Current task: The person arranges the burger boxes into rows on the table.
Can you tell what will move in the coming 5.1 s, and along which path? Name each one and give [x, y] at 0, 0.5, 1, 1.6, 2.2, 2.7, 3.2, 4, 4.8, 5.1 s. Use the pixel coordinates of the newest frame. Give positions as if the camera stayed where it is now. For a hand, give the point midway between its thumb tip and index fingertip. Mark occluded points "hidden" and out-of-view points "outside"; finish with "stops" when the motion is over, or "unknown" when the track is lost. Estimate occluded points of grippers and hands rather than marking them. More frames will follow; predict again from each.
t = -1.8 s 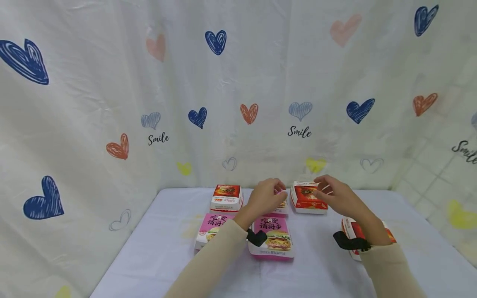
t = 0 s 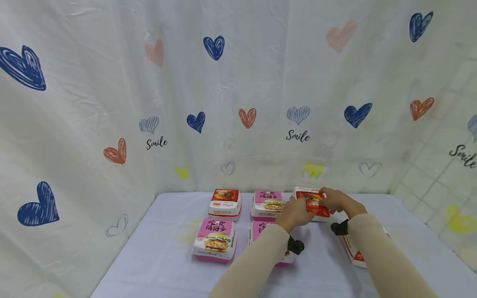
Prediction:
right hand: [327, 199] [329, 199] [328, 195] [328, 197] [330, 197] [331, 201] [333, 205] stops

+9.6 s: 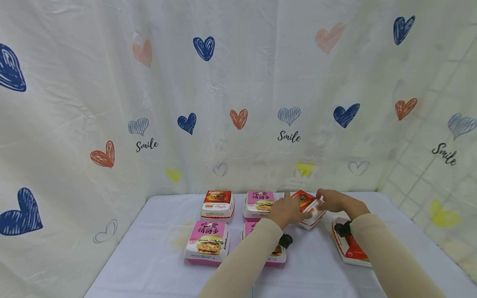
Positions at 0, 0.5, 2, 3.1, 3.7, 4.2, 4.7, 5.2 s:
left hand: [312, 210] [312, 209] [307, 212] [304, 211] [305, 209] [306, 209] [315, 205] [351, 234]
right hand: [325, 205] [326, 205] [324, 204] [324, 205] [324, 205] [325, 205] [341, 203] [371, 219]

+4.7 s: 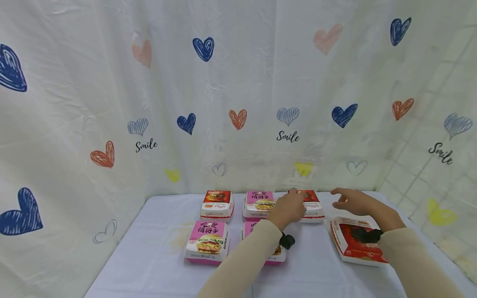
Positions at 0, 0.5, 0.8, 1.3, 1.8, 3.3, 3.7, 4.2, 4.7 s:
red and white burger box: [359, 241] [359, 241] [360, 241] [353, 243] [344, 244] [331, 245] stops
left hand: [314, 204] [350, 233] [358, 243] [354, 247] [344, 248] [322, 241] [327, 242] [332, 243] [333, 244]
right hand: [339, 202] [369, 218] [370, 224] [361, 227] [355, 228] [353, 232] [351, 232] [348, 233] [345, 230]

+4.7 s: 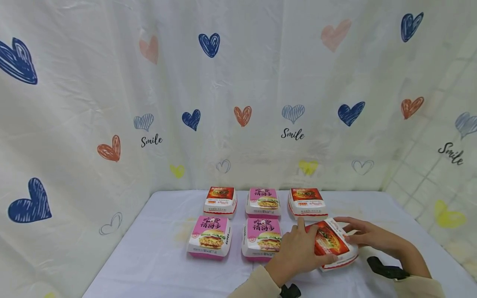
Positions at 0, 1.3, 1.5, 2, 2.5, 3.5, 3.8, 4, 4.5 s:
left hand: [335, 243] [331, 243] [330, 243] [330, 243] [328, 241] [321, 237] [325, 238] [328, 240] [329, 243]

